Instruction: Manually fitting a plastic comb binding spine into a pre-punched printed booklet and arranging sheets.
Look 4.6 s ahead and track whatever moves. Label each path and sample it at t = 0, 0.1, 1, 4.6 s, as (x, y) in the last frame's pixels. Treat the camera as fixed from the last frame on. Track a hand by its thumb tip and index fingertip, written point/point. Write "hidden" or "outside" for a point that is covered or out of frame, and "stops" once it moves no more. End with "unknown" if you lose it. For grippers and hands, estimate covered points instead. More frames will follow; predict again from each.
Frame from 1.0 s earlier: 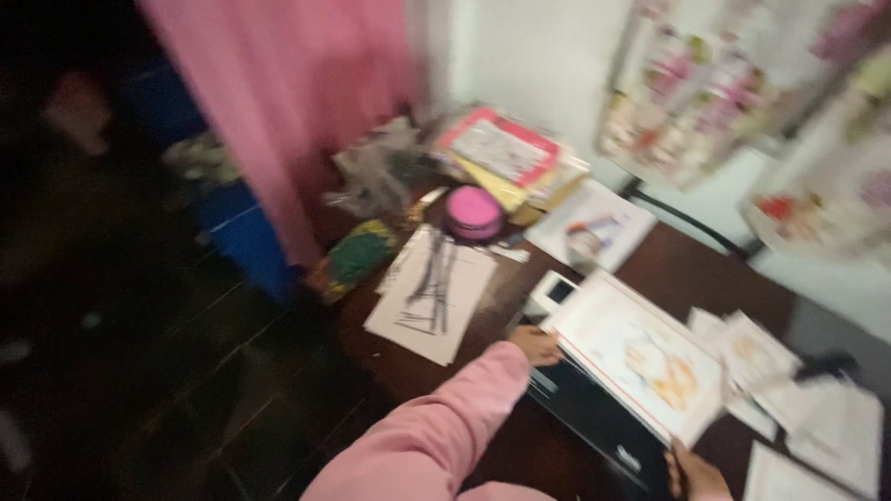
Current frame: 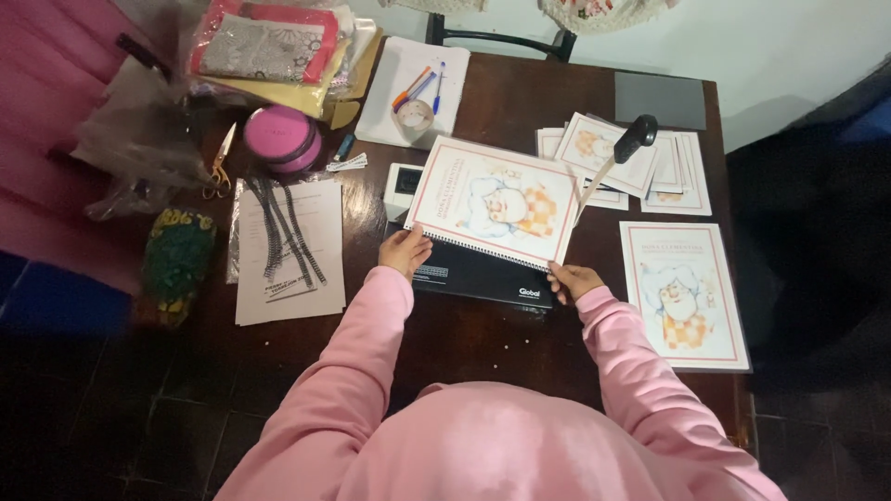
illustrated comb-bound booklet: (493, 200) (493, 201) (491, 203) (518, 208)
left hand: (420, 227)/(421, 230) (419, 227)/(421, 229) (415, 224)/(418, 231) (436, 208)/(430, 200)
right hand: (551, 263)/(551, 279) (550, 258)/(549, 282) (545, 260)/(549, 285) (541, 286)/(537, 272)

